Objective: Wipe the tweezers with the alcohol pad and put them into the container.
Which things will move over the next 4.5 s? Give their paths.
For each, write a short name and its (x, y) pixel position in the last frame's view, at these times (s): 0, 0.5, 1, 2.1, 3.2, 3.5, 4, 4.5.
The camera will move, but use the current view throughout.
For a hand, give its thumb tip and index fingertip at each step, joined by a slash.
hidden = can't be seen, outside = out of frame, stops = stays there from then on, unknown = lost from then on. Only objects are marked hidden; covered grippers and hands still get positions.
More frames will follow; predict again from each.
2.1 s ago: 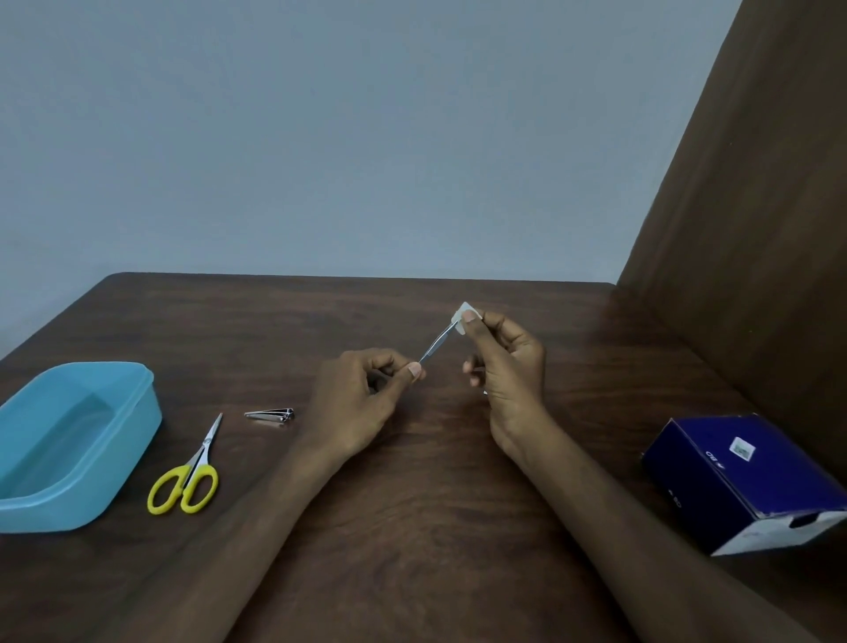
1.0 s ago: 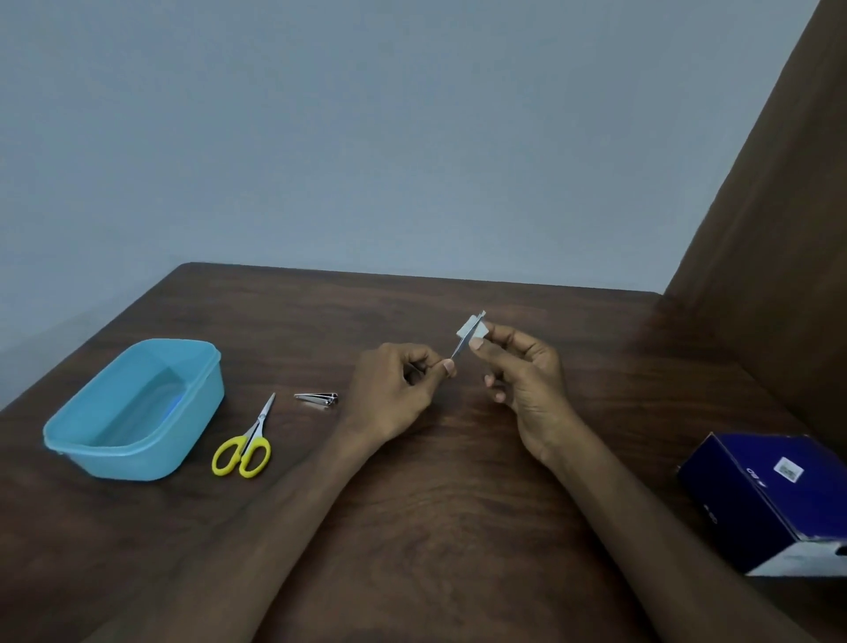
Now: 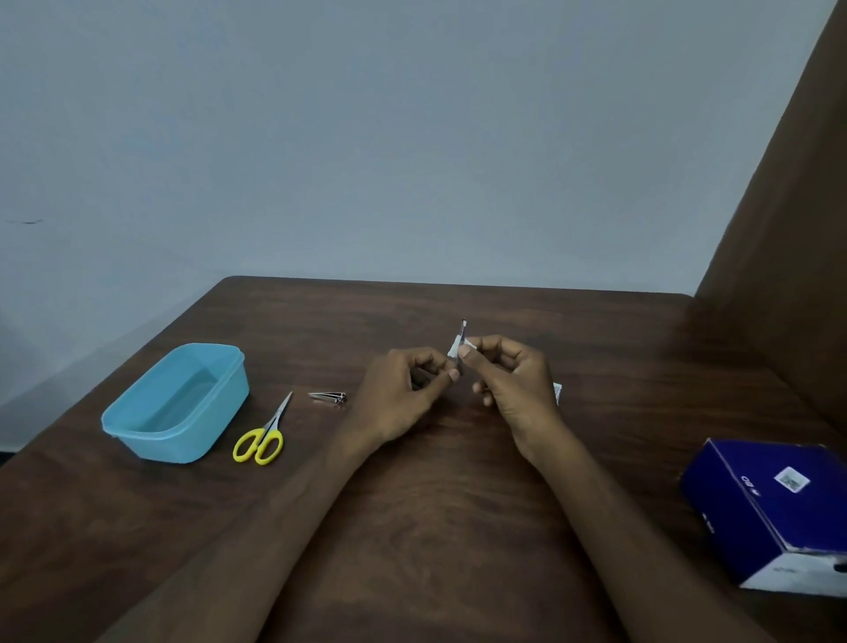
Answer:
white alcohol pad: (459, 347) (460, 349) (460, 351) (467, 356) (484, 337) (486, 335) (474, 343) (473, 342)
left hand: (454, 371)/(455, 378) (450, 367)/(450, 374) (453, 369)/(447, 355) (452, 370)/(438, 344) (449, 371)/(449, 375) stops
right hand: (464, 348)/(465, 349) (465, 354)/(473, 353) (467, 350)/(469, 351) (465, 346)/(498, 336) (482, 332)/(515, 325) (484, 331)/(513, 323) (472, 341)/(491, 333) (473, 343)/(484, 342)

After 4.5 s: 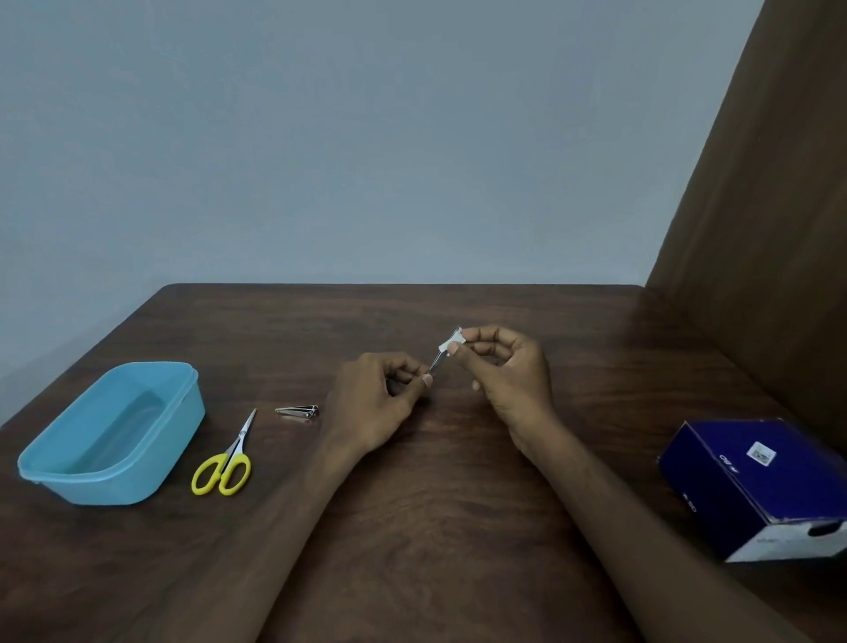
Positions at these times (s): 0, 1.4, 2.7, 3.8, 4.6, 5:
metal tweezers: (443, 353) (444, 344) (437, 333) (447, 338) (448, 340) (445, 344)
white alcohol pad: (451, 342) (469, 333) (462, 335) (440, 342) (459, 338) (463, 326)
left hand: (428, 376)/(426, 379) (427, 372)/(426, 375) (415, 358)/(425, 370) (422, 350)/(420, 380) (430, 356)/(434, 385) (428, 359)/(428, 388)
right hand: (452, 343)/(462, 341) (468, 334)/(481, 327) (464, 338)/(472, 333) (443, 349)/(447, 341) (445, 346)/(455, 334) (458, 339)/(469, 323)

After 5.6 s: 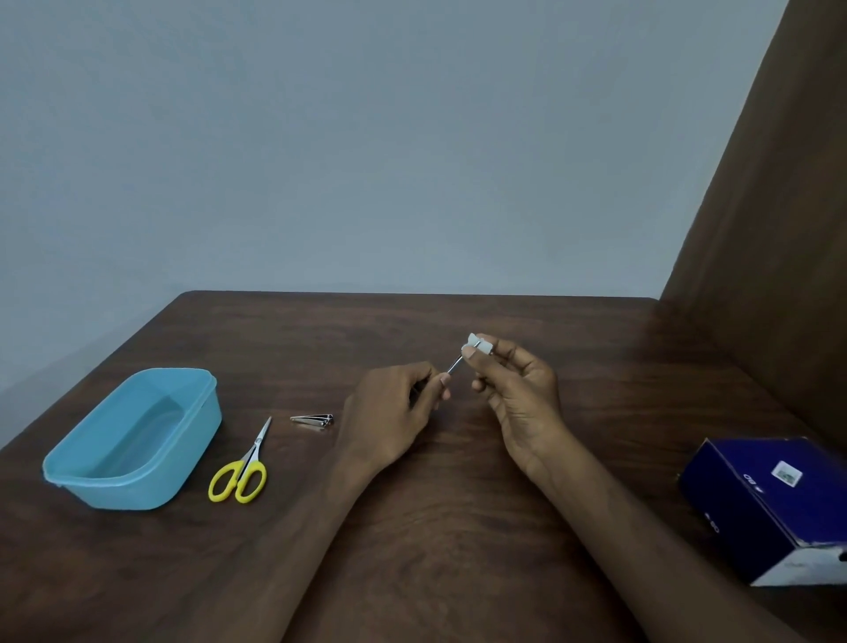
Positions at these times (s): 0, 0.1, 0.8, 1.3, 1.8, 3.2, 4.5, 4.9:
metal tweezers: (461, 359) (463, 363) (465, 363) (465, 359) (461, 360) (453, 347) (447, 340) (460, 351)
white alcohol pad: (479, 345) (487, 347) (489, 354) (486, 349) (481, 353) (457, 359) (468, 361) (465, 361)
left hand: (442, 371)/(438, 394) (445, 374)/(438, 394) (442, 372)/(434, 386) (442, 374)/(444, 388) (443, 375)/(446, 387) (436, 373)/(436, 347) (435, 365)/(439, 354) (445, 373)/(441, 345)
right hand: (463, 352)/(472, 342) (463, 346)/(475, 345) (473, 354)/(481, 363) (472, 353)/(476, 360) (467, 353)/(469, 371) (448, 365)/(455, 378) (475, 360)/(477, 355) (469, 353)/(474, 362)

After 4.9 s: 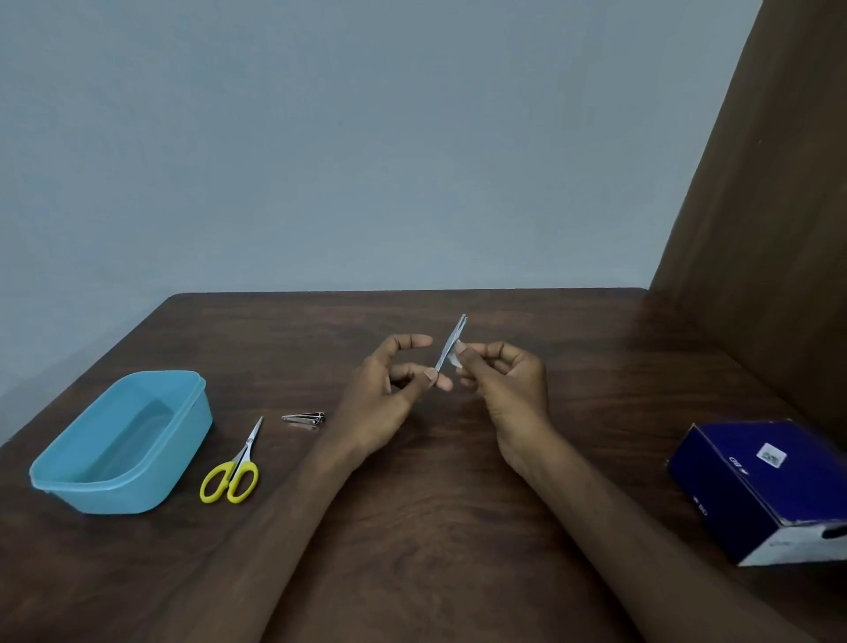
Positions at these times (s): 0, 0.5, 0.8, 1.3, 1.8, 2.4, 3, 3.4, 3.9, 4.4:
metal tweezers: (450, 345) (448, 343) (441, 349) (423, 356) (415, 359) (420, 353) (422, 351) (416, 348) (419, 351) (420, 356)
white alcohol pad: (455, 355) (441, 358) (443, 365) (442, 368) (429, 367) (431, 363) (429, 358) (425, 359) (425, 361) (428, 369)
left hand: (435, 368)/(430, 340) (439, 374)/(431, 343) (424, 347)/(422, 337) (410, 343)/(413, 347) (398, 340)/(402, 356) (411, 343)/(412, 363) (420, 346)/(423, 364) (409, 340)/(417, 344) stops
right hand: (459, 346)/(464, 355) (443, 353)/(461, 341) (442, 363)/(446, 355) (431, 370)/(432, 351) (444, 371)/(430, 340) (429, 367)/(435, 349) (432, 360)/(433, 364) (430, 363)/(425, 352) (430, 366)/(429, 362) (422, 374)/(423, 368)

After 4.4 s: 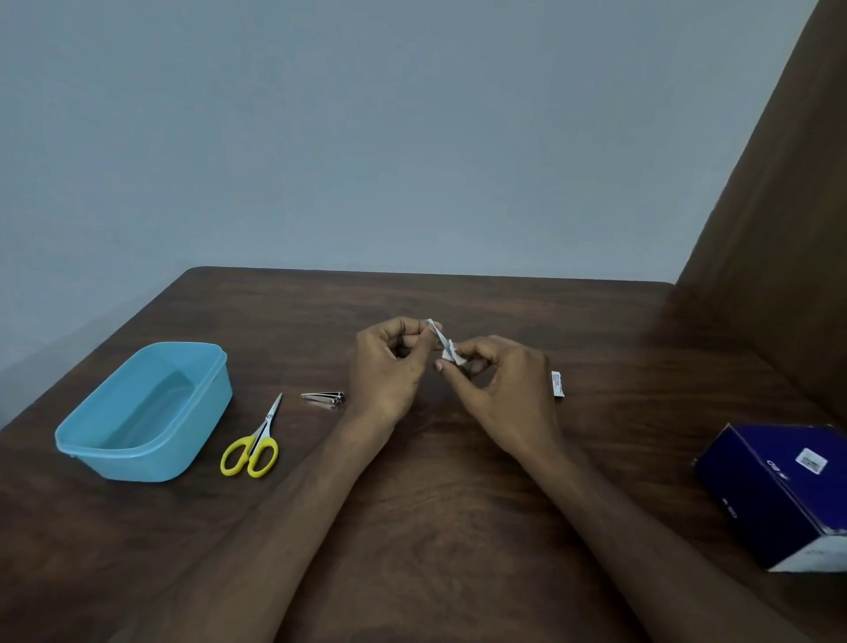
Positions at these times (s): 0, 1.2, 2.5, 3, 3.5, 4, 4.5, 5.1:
metal tweezers: (443, 341) (440, 334) (459, 352) (442, 337) (440, 333) (430, 328) (450, 341) (483, 313)
white alcohol pad: (451, 354) (446, 341) (469, 333) (459, 338) (451, 351) (456, 350) (457, 352) (487, 320)
left hand: (434, 324)/(439, 332) (435, 328)/(440, 344) (441, 332)/(444, 340) (425, 318)/(431, 325) (427, 316)/(432, 321) (414, 314)/(419, 313) (440, 334)/(450, 334) (471, 350)/(469, 360)
right hand: (445, 359)/(446, 353) (456, 349)/(455, 342) (475, 331)/(477, 338) (467, 343)/(468, 347) (455, 356)/(456, 360) (452, 360)/(459, 365) (449, 362)/(453, 361) (479, 328)/(477, 331)

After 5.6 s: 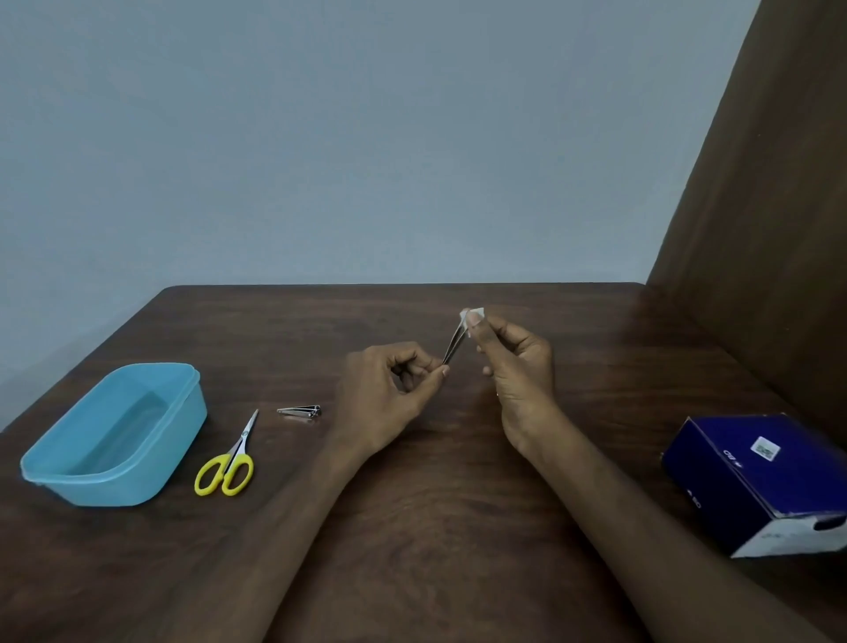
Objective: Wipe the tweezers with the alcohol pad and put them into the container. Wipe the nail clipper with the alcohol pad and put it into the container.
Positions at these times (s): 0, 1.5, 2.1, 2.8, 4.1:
metal tweezers: (455, 342) (417, 333) (159, 387) hidden hidden
white alcohol pad: (472, 317) (443, 353) (398, 396) (400, 397) (410, 384)
left hand: (444, 368)/(437, 375) (406, 354)/(395, 358) (139, 427)/(112, 423) (125, 435)/(62, 436) (273, 413)/(290, 396)
right hand: (472, 320)/(468, 324) (447, 347)/(439, 347) (393, 395)/(402, 395) (394, 397)/(403, 397) (405, 380)/(413, 385)

